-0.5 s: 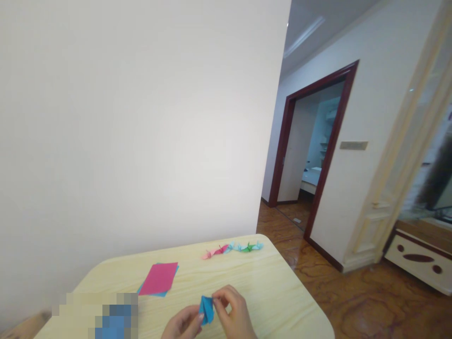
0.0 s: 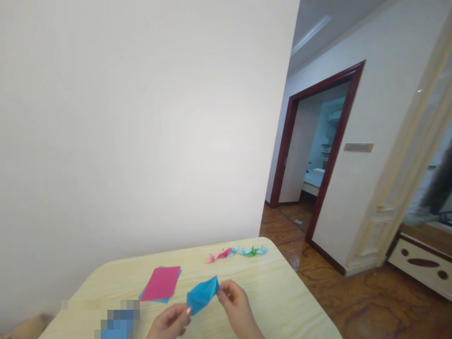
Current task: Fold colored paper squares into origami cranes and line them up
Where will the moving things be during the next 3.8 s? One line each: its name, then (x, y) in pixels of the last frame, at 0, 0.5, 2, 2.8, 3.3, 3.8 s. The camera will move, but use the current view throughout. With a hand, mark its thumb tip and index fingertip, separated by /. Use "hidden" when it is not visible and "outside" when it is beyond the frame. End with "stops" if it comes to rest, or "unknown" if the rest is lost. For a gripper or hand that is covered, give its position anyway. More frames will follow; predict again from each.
blue folded origami paper: (202, 295) (197, 303) (202, 300) (208, 319) (210, 318) (217, 322)
right hand: (217, 292)/(217, 295) (206, 314)/(200, 297) (201, 303)/(198, 304) (209, 300)/(207, 298) (206, 294)/(206, 298) (205, 292)/(207, 299)

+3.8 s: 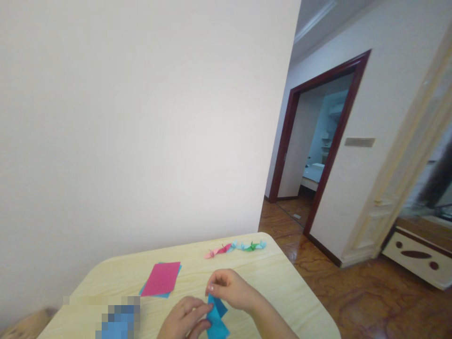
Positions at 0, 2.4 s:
blue folded origami paper: (216, 317) (197, 295)
left hand: (207, 321)/(216, 309) (199, 312)/(199, 305)
right hand: (204, 289)/(206, 295) (212, 305)/(209, 305)

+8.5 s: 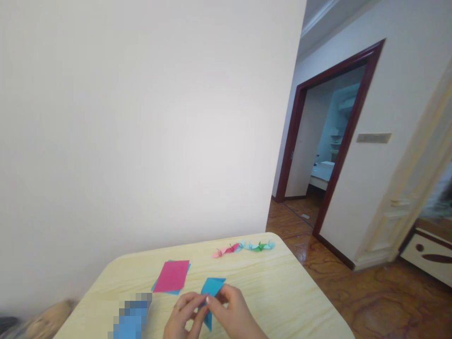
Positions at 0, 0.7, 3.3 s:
blue folded origami paper: (211, 297) (210, 297) (209, 324)
left hand: (208, 307)/(209, 296) (203, 308)/(207, 296) (209, 311)/(209, 311)

